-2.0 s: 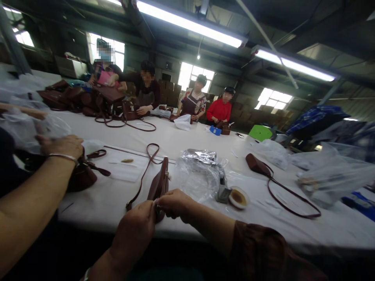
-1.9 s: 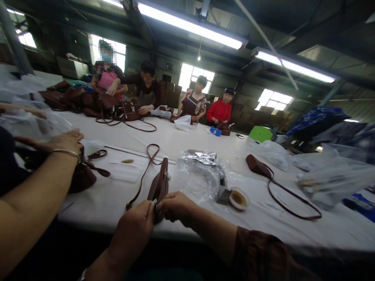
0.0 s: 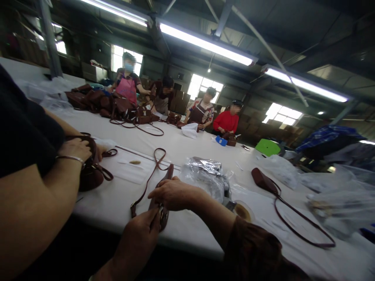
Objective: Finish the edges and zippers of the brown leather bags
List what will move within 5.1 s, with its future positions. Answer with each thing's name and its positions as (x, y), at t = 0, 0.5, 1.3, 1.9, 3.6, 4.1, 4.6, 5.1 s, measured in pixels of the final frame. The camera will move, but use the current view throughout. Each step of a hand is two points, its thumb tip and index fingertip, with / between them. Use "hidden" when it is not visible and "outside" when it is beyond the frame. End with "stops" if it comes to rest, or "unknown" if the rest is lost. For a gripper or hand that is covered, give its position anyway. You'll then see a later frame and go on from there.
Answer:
left hand: (161, 213)/(162, 223) (160, 212)/(162, 223) (163, 206)/(158, 216) (163, 211)/(156, 225) unknown

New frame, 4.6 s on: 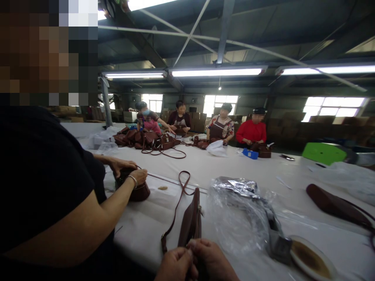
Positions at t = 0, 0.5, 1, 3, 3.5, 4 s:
white protective paper wrap: (189, 247) (188, 249) (187, 251) (173, 252) stops
left hand: (195, 244)/(193, 269) (197, 245)/(195, 268) (202, 253)/(199, 268) unknown

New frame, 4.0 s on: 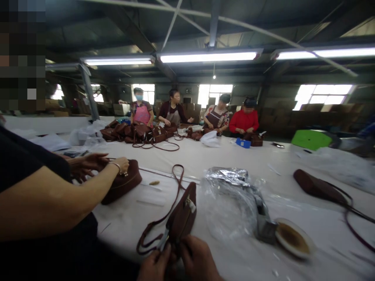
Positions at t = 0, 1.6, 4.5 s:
right hand: (182, 245)/(178, 250) (190, 236)/(189, 240) (219, 224)/(220, 228)

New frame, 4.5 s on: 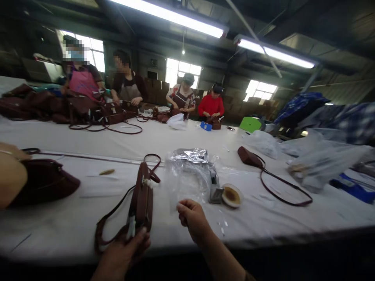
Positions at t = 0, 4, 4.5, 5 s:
right hand: (178, 204)/(178, 207) (192, 173)/(189, 177) (191, 174)/(188, 178) (182, 200)/(182, 209)

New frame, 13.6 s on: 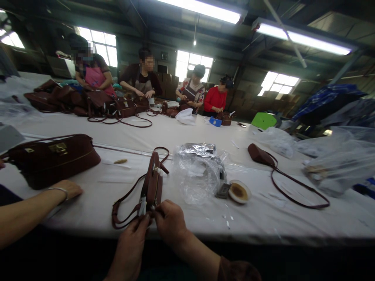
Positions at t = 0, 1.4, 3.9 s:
right hand: (156, 213)/(155, 215) (154, 210)/(154, 211) (227, 194)/(227, 197)

